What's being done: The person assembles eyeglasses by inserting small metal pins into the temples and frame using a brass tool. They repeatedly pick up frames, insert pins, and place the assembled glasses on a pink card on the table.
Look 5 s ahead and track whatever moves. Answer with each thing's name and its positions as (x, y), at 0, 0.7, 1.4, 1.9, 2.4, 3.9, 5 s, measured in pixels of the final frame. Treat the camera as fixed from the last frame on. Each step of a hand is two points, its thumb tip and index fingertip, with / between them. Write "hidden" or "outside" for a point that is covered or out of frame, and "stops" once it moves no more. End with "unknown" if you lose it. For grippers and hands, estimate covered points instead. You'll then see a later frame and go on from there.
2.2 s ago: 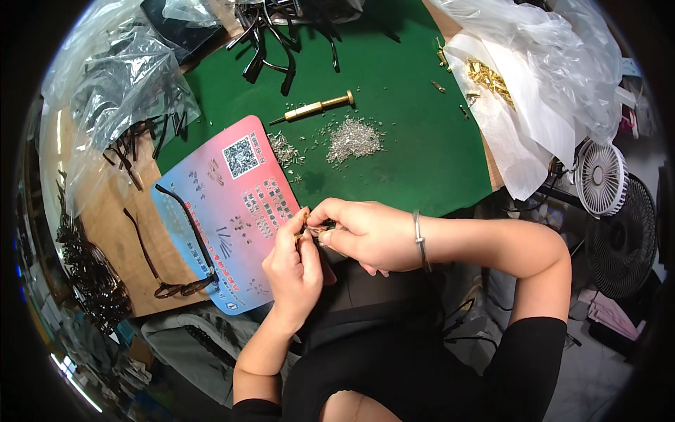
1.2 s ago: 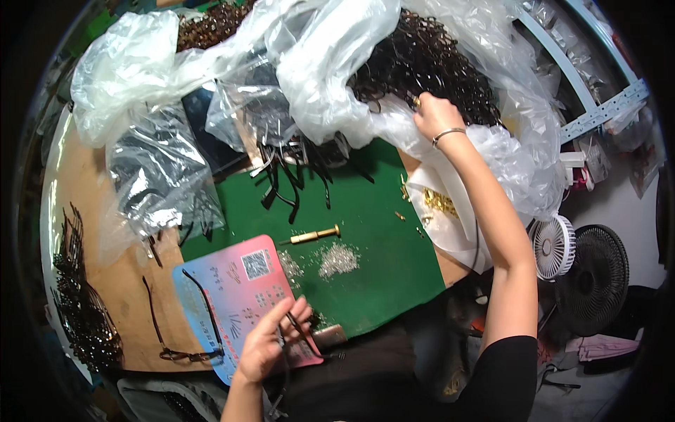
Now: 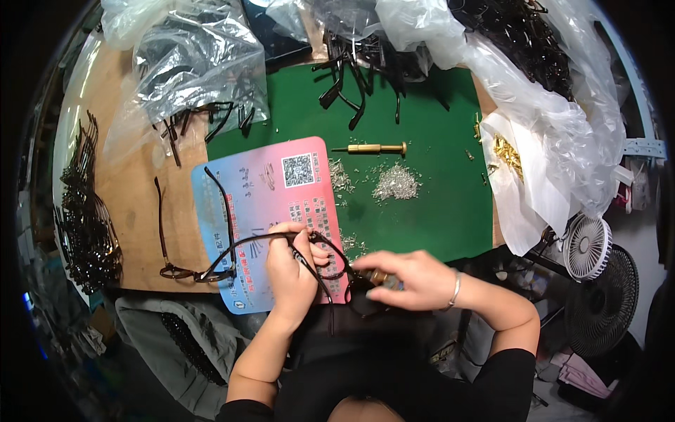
brass-tipped electric screwdriver with green grip: (386, 281) (396, 247) (375, 249) (371, 245) (363, 242) (385, 250) (370, 276)
dark brown eyeglass frame: (346, 276) (340, 290) (340, 293) (326, 297) (329, 295) (312, 242) (308, 230)
dark eyeglass temple arm: (238, 244) (290, 280) (290, 284) (263, 246) (263, 260) (255, 221) (240, 174)
dark eyeglass temple arm: (319, 279) (336, 292) (336, 291) (323, 290) (326, 292) (325, 353) (297, 337)
left hand: (303, 231)/(303, 228) (317, 245)/(326, 231) (310, 251)/(327, 234) (308, 248)/(323, 233) (311, 243)/(322, 230) (344, 303)/(344, 295) (329, 284)/(326, 282)
right hand: (372, 289)/(361, 264) (393, 265)/(377, 241) (381, 260)/(359, 240) (360, 265)/(337, 244) (360, 258)/(341, 235) (384, 257)/(365, 237) (369, 293)/(348, 278)

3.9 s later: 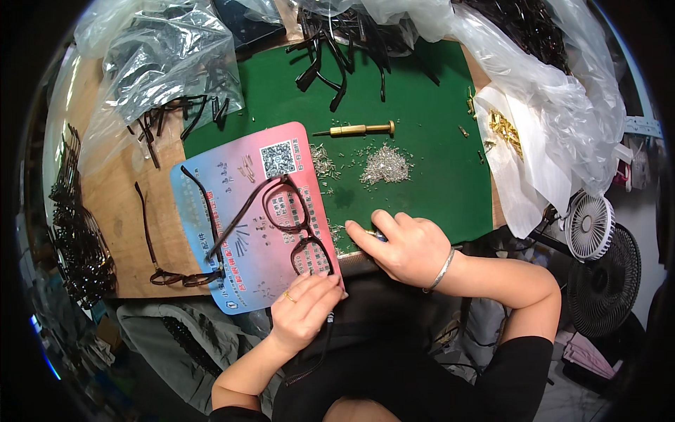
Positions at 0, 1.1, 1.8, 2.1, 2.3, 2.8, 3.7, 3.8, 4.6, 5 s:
brass-tipped electric screwdriver with green grip: (378, 236) (364, 265) (359, 260) (366, 243) (364, 241) (372, 237) (480, 131) (476, 160) (403, 266) (390, 260)
dark brown eyeglass frame: (301, 231) (296, 219) (296, 217) (268, 320) (231, 329) (209, 274) (193, 276) stops
dark eyeglass temple arm: (239, 214) (218, 167) (218, 145) (194, 164) (179, 178) (145, 213) (149, 224) stops
dark eyeglass temple arm: (322, 348) (292, 334) (289, 327) (254, 293) (233, 269) (220, 209) stops
dark eyeglass temple arm: hidden hidden hidden hidden hidden hidden (318, 256) (335, 255) (308, 339) (367, 301)
small gold hinge piece: hidden hidden hidden hidden hidden hidden (458, 133) (446, 165) (373, 287) (371, 300)
left hand: (339, 295)/(337, 286) (321, 275)/(317, 273) (320, 272)/(317, 277) (313, 331)/(299, 322) (270, 320)/(254, 309) (209, 249)/(180, 225) (312, 259)/(317, 235) (337, 263)/(346, 236) (364, 292)/(379, 279) (365, 304)/(381, 286)
right hand: (378, 244)/(355, 224) (363, 282)/(340, 269) (367, 274)/(346, 252) (370, 261)/(357, 232) (367, 256)/(354, 231) (372, 250)/(362, 228) (462, 140)/(471, 143) (453, 167)/(462, 169) (390, 283)/(389, 271) (381, 306)/(374, 266)

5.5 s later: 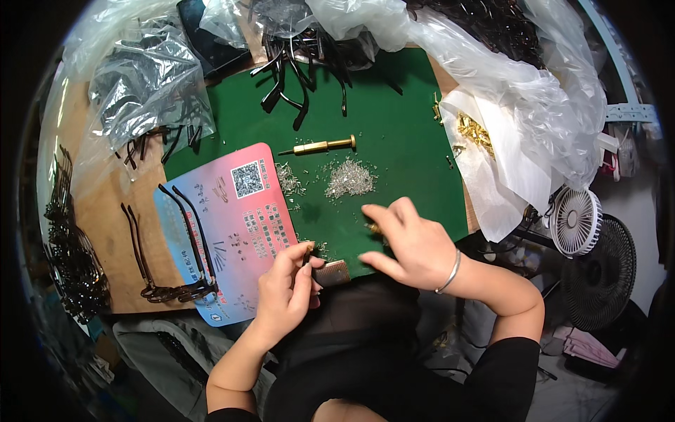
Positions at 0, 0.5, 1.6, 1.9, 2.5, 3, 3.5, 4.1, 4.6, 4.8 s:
brass-tipped electric screwdriver with green grip: (380, 233) (389, 230) (332, 265) (343, 276) (339, 264) (366, 240) (377, 242) (434, 128) (435, 120) (449, 117)
dark eyeglass temple arm: (309, 258) (312, 261) (314, 252) (312, 255) (311, 253) (269, 73) hidden hidden hidden hidden
dark eyeglass temple arm: hidden hidden hidden hidden hidden hidden (290, 57) (255, 275) (297, 309) (306, 307)
left hand: (308, 267)/(309, 245) (308, 269)/(311, 248) (311, 258)/(309, 240) (309, 258)/(308, 238) (307, 255)/(307, 237) (280, 74)/(270, 67) (283, 65)/(266, 49) (260, 275)/(261, 244) (299, 260)/(313, 243) (311, 261)/(324, 244)
right hand: (370, 255)/(372, 209) (383, 241)/(364, 216) (337, 277)/(322, 253) (333, 264)/(317, 257) (320, 271)/(309, 240) (356, 255)/(349, 228) (368, 256)/(359, 231) (432, 131)/(434, 127) (425, 127)/(431, 126) (436, 127)/(438, 123)

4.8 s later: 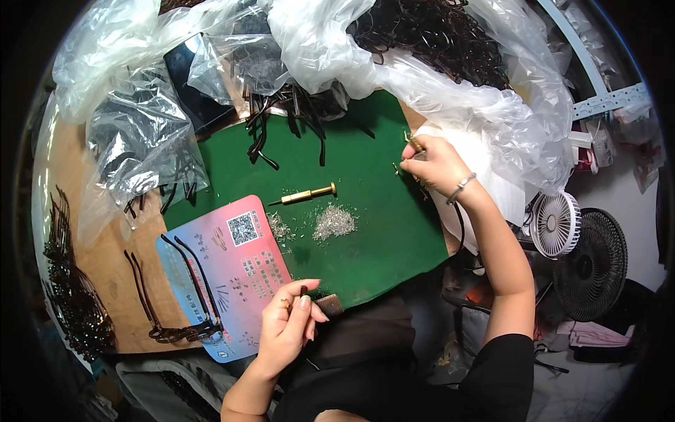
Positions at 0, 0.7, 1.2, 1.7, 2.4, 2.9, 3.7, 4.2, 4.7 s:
brass-tipped electric screwdriver with green grip: (419, 152) (359, 279) (347, 282) (362, 251) (354, 255) (313, 301) (319, 294) (334, 269) (402, 61)
dark eyeglass temple arm: (304, 338) (302, 354) (310, 359) (303, 304) (294, 303) (293, 297) (293, 294) (283, 309) (318, 314)
small gold hinge piece: (398, 167) (330, 308) (329, 312) (307, 282) (295, 282) (297, 282) (296, 282) hidden hidden
left hand: (305, 297)/(314, 281) (326, 316)/(338, 302) (329, 321)/(336, 298) (300, 298)/(301, 277) (291, 296)/(294, 279) (294, 297)/(291, 276) (292, 297)/(291, 275) (271, 281)/(265, 261) (276, 318)/(281, 264)
right hand: (407, 164)/(409, 159) (338, 304)/(339, 297) (329, 311)/(333, 281) (348, 266)/(336, 245) (356, 265)/(331, 245) (323, 311)/(306, 292) (309, 297)/(298, 284) (335, 283)/(324, 258) (385, 63)/(394, 63)

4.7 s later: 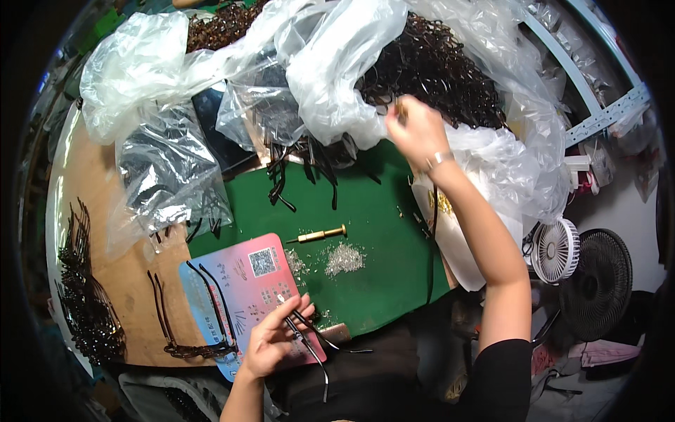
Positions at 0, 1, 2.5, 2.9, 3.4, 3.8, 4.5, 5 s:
brass-tipped electric screwdriver with green grip: (402, 112) (350, 361) (343, 313) (339, 311) (335, 315) (334, 314) (333, 316) (326, 310)
dark brown eyeglass frame: (384, 103) (313, 338) (313, 357) (314, 357) (305, 362) stops
dark eyeglass temple arm: (316, 359) (261, 358) (305, 361) (306, 361) (297, 368) (298, 367) stops
dark eyeglass temple arm: (327, 342) (204, 325) (268, 354) (266, 352) (250, 325) (247, 331) (252, 334) (256, 327)
left hand: (288, 344)/(294, 296) (249, 309)/(251, 306) (296, 322)/(296, 313) (296, 324)/(295, 313) (296, 320)/(294, 314) (295, 320)/(295, 313) stops
right hand: (387, 115)/(395, 114) (352, 363)/(354, 359) (344, 322)/(321, 308) (343, 323)/(317, 308) (328, 332)/(309, 320) (329, 333)/(308, 320) (332, 327)/(310, 315) (330, 324)/(313, 310)

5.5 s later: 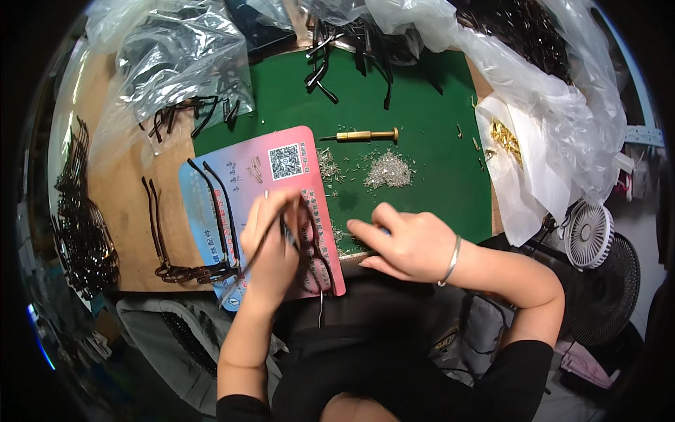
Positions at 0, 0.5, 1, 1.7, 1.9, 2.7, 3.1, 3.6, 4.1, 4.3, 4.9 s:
brass-tipped electric screwdriver with green grip: (381, 231) (390, 233) (386, 240) (364, 261) (362, 263) (362, 265) (351, 260) (356, 260) (375, 235) (378, 235) (388, 236)
dark brown eyeglass frame: (313, 248) (307, 231) (303, 226) (299, 218) (300, 217) (300, 217) (300, 215) (308, 215) (241, 319) (203, 272) (219, 265)
dark eyeglass temple arm: (320, 299) (265, 256) (314, 322) (291, 336) (285, 336) (286, 331) (290, 329) (297, 321) (250, 253) (220, 200) (239, 207)
dark eyeglass temple arm: (256, 249) (258, 194) (247, 195) (230, 172) (230, 171) (228, 173) (230, 176) (248, 141) (171, 197) (151, 216) (159, 198)
left hand: (298, 199)/(301, 190) (275, 241)/(277, 224) (320, 292)/(323, 288) (323, 276)/(316, 273) (323, 274)/(314, 272) (320, 271)/(314, 273) (321, 271)/(314, 272) (325, 272)/(322, 274) (275, 309)/(250, 285) (246, 271)/(230, 260) (231, 110)/(223, 97)
right hand: (364, 266)/(351, 227) (384, 254)/(365, 227) (384, 250)/(364, 227) (363, 281)/(334, 269) (360, 280)/(332, 269) (358, 281)/(336, 271) (359, 270)/(329, 257) (361, 276)/(345, 251) (373, 250)/(365, 226) (376, 252)/(368, 229) (376, 249)/(372, 226)

